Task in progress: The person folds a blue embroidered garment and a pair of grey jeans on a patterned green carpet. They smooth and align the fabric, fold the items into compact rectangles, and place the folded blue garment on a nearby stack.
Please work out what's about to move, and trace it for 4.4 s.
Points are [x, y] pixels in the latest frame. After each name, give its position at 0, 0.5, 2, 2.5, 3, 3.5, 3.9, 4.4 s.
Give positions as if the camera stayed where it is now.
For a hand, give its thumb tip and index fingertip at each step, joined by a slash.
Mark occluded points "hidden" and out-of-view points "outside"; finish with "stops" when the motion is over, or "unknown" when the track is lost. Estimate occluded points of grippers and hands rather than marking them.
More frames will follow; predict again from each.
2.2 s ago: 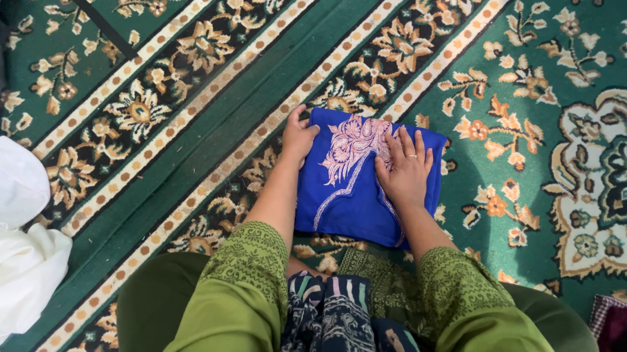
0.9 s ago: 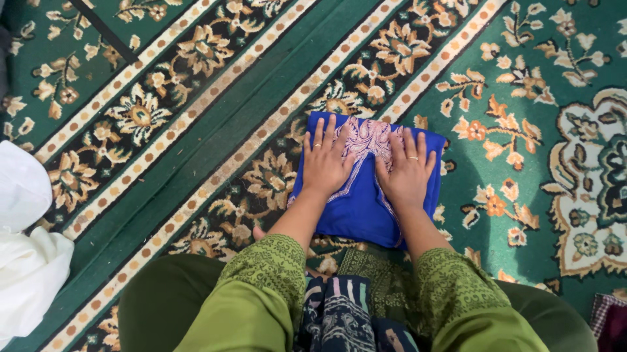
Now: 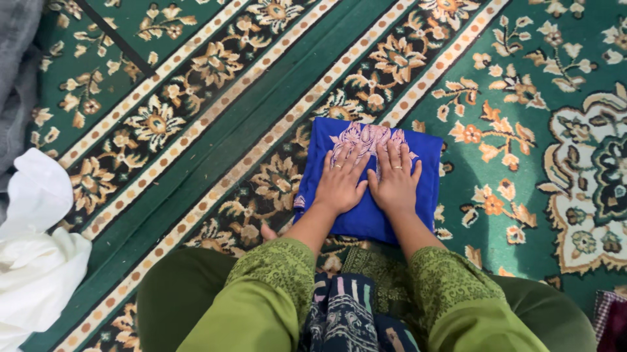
blue embroidered garment: [370, 184] [372, 192] [380, 174] [383, 171] [386, 179] [471, 199] outside outside
left hand: [365, 184]/[367, 154] [345, 211]/[355, 183] [336, 165]/[314, 156] [335, 154]/[321, 150] [345, 165]/[334, 162] [401, 170]/[404, 163] outside outside
right hand: [368, 172]/[380, 146] [382, 204]/[380, 184] [422, 173]/[435, 174] [430, 165]/[430, 170] [431, 168]/[427, 170] [532, 170]/[528, 170] outside outside

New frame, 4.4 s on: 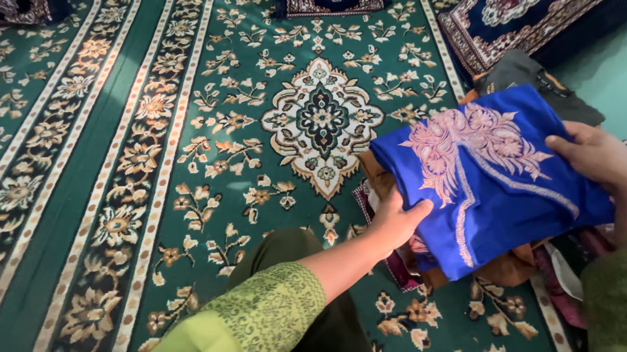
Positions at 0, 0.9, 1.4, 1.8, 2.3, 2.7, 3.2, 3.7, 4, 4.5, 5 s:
blue embroidered garment: [490, 178] [471, 181] [468, 182] [443, 207] hidden hidden hidden hidden hidden hidden hidden
left hand: [428, 204]/[419, 181] [394, 228]/[375, 205] [387, 222]/[372, 202] [288, 216]/[288, 200] outside outside outside outside outside outside outside
right hand: [544, 140]/[533, 139] [426, 203]/[442, 162] [418, 224]/[440, 183] [301, 223]/[303, 183] [168, 282]/[156, 263] [167, 301]/[150, 290] [163, 302]/[143, 293] [146, 297]/[133, 300] [161, 295]/[149, 296] [184, 294]/[167, 287] [184, 305]/[170, 277]

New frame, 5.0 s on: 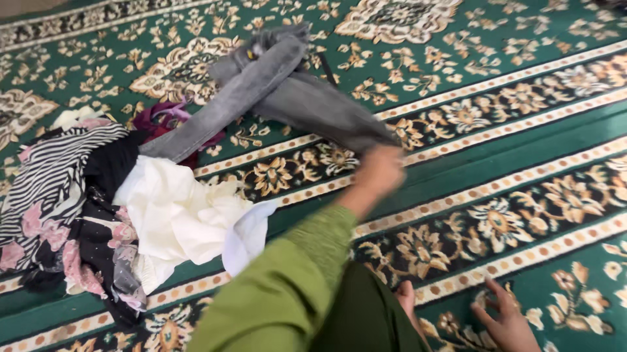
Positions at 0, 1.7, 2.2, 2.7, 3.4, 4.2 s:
grey jeans: [284, 88] [475, 170] [555, 288] [581, 328] [588, 339] [542, 320]
left hand: [397, 165]/[397, 162] [437, 91]/[421, 86] [493, 279]/[485, 259] outside/[588, 345] [495, 318]/[509, 307] [460, 228]/[443, 216]
right hand: [472, 306]/[487, 276] outside outside outside/[543, 334] outside outside

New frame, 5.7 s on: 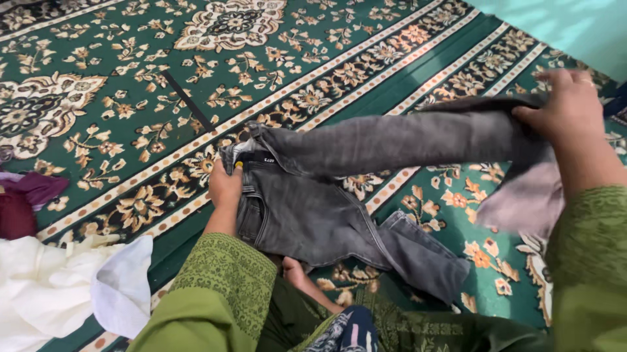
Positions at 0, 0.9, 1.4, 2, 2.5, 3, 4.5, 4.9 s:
grey jeans: [323, 186] [324, 196] [329, 195] [331, 193] [338, 196] [341, 196] [323, 200] [321, 204]
left hand: [241, 167]/[227, 164] [219, 172]/[200, 166] [221, 183]/[211, 178] [215, 186]/[204, 181] [216, 187]/[206, 183] [223, 186]/[210, 186] [219, 193]/[199, 182] [228, 177]/[202, 182]
right hand: [521, 112]/[545, 78] [454, 267]/[455, 259] [469, 255]/[486, 234] [465, 266]/[464, 262] [552, 250]/[562, 242] [600, 228]/[585, 216] [557, 244]/[553, 247] [500, 213]/[529, 207]

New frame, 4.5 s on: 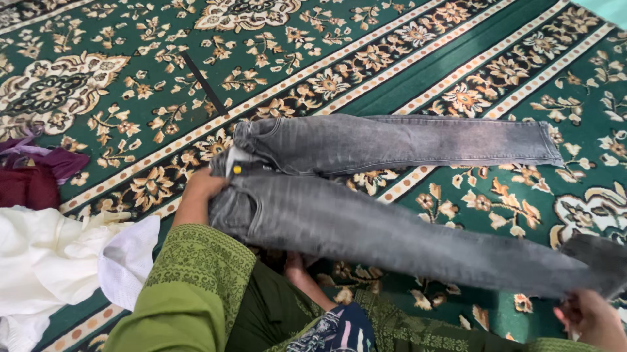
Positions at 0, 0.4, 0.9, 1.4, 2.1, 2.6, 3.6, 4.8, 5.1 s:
grey jeans: [333, 196] [333, 200] [338, 207] [328, 190] [334, 152] [318, 159] [327, 159] [334, 161] [338, 162]
left hand: [229, 181]/[210, 167] [240, 165]/[215, 168] [240, 135]/[230, 148] [234, 126]/[229, 125] [231, 150]/[211, 152] [199, 164]/[185, 165] [302, 214]/[298, 204] [298, 230]/[308, 208] [300, 219]/[307, 207]
right hand: [590, 266]/[584, 269] [527, 226]/[561, 223] [503, 172]/[488, 180] [499, 133]/[487, 128] [448, 205]/[457, 188] [447, 226]/[465, 203] [408, 270]/[417, 222] [527, 249]/[537, 243] [540, 251]/[555, 258]

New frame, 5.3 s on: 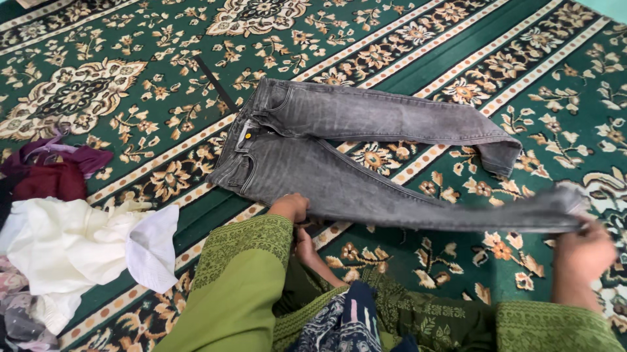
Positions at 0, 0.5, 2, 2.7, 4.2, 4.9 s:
grey jeans: [338, 161] [334, 167] [334, 165] [334, 165] [327, 162] [349, 195]
left hand: [298, 216]/[306, 207] [301, 217]/[304, 211] [316, 205]/[314, 180] [315, 202]/[313, 178] [353, 89]/[352, 62] [330, 213]/[340, 197]
right hand: [561, 223]/[571, 217] [554, 265]/[565, 254] [526, 193]/[530, 186] [351, 207]/[345, 189] [356, 199]/[350, 182] [372, 226]/[370, 219]

